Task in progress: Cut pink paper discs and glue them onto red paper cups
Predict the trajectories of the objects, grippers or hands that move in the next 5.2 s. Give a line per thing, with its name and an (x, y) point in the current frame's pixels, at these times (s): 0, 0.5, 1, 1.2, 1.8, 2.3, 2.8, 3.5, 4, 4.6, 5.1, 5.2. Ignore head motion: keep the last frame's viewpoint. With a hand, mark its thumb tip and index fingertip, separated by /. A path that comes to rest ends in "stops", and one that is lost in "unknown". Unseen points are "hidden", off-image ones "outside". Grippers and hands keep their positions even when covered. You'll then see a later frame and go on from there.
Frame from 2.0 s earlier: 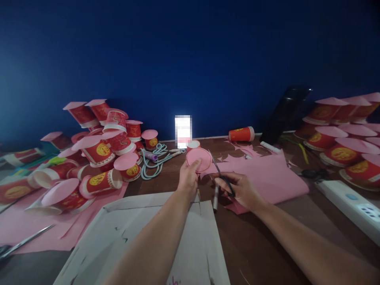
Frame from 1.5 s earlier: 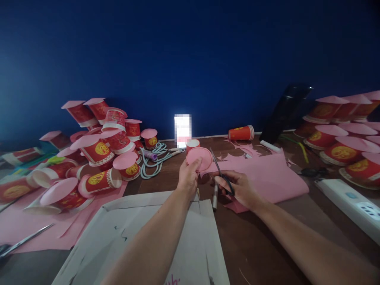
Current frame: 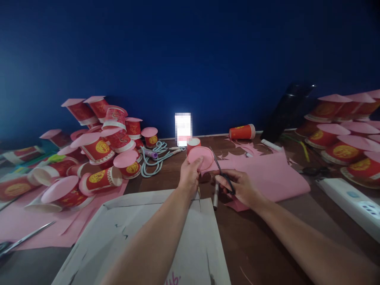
pink paper disc: (201, 158) (200, 158) (200, 158) (201, 158) (205, 154) (199, 145) (210, 145) (212, 148) (212, 149) (211, 149) (207, 152) (208, 152)
left hand: (203, 156)/(200, 153) (203, 156)/(200, 153) (203, 156)/(200, 154) (203, 156)/(200, 154) (199, 155)/(197, 159) (199, 154)/(194, 154) (210, 156)/(204, 159) (215, 156)/(209, 162) (213, 158)/(209, 162) (210, 155)/(205, 159) stops
right hand: (216, 177)/(212, 173) (216, 177)/(213, 174) (216, 176)/(212, 174) (216, 176)/(212, 174) (219, 173)/(215, 172) (214, 179)/(209, 177) (213, 181)/(208, 180) (215, 177)/(211, 177) (216, 176)/(211, 176) (215, 180)/(212, 181) stops

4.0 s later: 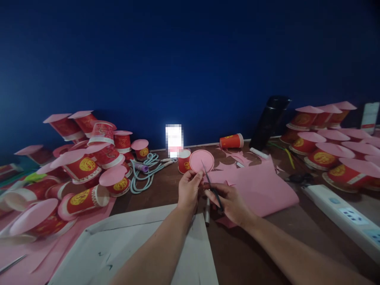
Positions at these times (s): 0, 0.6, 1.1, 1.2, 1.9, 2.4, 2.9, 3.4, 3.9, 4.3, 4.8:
pink paper disc: (201, 162) (201, 162) (197, 166) (197, 166) (197, 165) (193, 166) (198, 168) (202, 168) stops
black-handled scissors: (211, 188) (211, 189) (209, 190) (209, 190) (209, 190) (216, 191) (229, 185) (230, 188) (230, 190) stops
left hand: (203, 171)/(200, 175) (199, 169)/(196, 172) (198, 168)/(194, 172) (198, 168)/(194, 172) (198, 168)/(194, 172) (195, 168)/(192, 174) (198, 170)/(195, 175) (201, 171)/(198, 175) stops
right hand: (205, 191)/(202, 190) (205, 194)/(203, 195) (204, 197)/(201, 196) (203, 198)/(201, 195) (205, 197)/(201, 194) (217, 195)/(219, 192) (233, 191)/(237, 186) (234, 195)/(237, 189) (233, 197)/(239, 189) (236, 199)/(243, 199) (227, 196)/(222, 193)

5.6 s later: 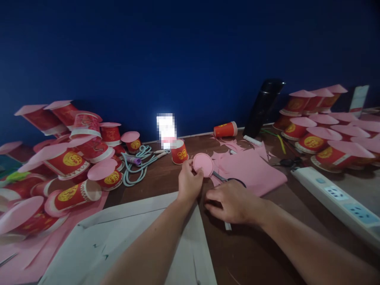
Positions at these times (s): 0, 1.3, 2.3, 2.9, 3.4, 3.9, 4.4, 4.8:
pink paper disc: (203, 165) (206, 178) stops
purple and white glue stick: (134, 161) hidden (212, 172) (211, 174) (214, 179) (219, 184) stops
left hand: (201, 169)/(196, 161) (134, 160)/(137, 163) (211, 183)/(210, 170) (202, 179)/(206, 169) (205, 181)/(210, 171) (210, 189)/(216, 176) (211, 190)/(218, 178) (212, 189)/(219, 178)
right hand: (210, 205)/(215, 206) (222, 174)/(231, 186) (214, 175)/(211, 165) (216, 175)/(207, 169) (217, 181)/(210, 173) (223, 185)/(216, 180) stops

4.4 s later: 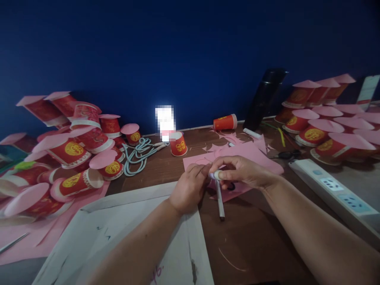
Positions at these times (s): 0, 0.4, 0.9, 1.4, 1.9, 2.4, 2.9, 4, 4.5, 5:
black-handled scissors: (229, 184) (229, 184) (229, 184) (229, 184) (229, 184) (229, 184) (229, 184) (229, 184) (216, 171) (216, 170)
purple and white glue stick: (216, 175) (215, 174) (215, 174) (213, 173) (185, 170) (179, 164) (173, 164) stops
left hand: (207, 180)/(215, 169) (208, 179)/(215, 168) (208, 180)/(214, 169) (208, 178)/(213, 169) (185, 174)/(185, 166) (180, 171)/(177, 166) (181, 168)/(166, 155) (198, 176)/(204, 167) stops
right hand: (218, 175)/(212, 172) (219, 175)/(212, 172) (219, 172)/(211, 171) (217, 174)/(207, 170) (213, 159)/(212, 164) (212, 162)/(215, 170) (213, 161)/(214, 167) (214, 164)/(213, 160) stops

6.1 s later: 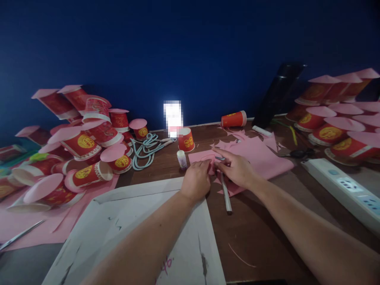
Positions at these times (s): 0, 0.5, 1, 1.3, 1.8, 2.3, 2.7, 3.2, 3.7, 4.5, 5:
pink paper disc: (211, 165) (213, 164) (212, 161) (211, 160) (207, 160) (212, 163) (211, 163) (208, 159) (208, 159) (212, 155) (212, 155)
purple and white glue stick: (182, 159) (182, 159) (182, 159) (182, 159) (182, 159) (182, 159) (182, 159) (182, 159) (182, 159) (205, 167) (207, 168)
left hand: (205, 172)/(213, 162) (206, 172)/(211, 162) (209, 162)/(211, 165) (206, 162)/(207, 165) (206, 163)/(207, 165) (206, 162)/(207, 166) (206, 162)/(208, 165) (206, 163)/(207, 157) (183, 161)/(172, 148) (200, 168)/(203, 160) (200, 170)/(207, 160)
right hand: (216, 163)/(213, 150) (216, 161)/(214, 153) (218, 158)/(218, 154) (214, 168)/(217, 168) (214, 171)/(212, 173) (221, 165)/(222, 168) (218, 172)/(220, 177) (217, 164)/(214, 161) (217, 163)/(214, 163) (210, 167)/(204, 160) (211, 170)/(209, 164)

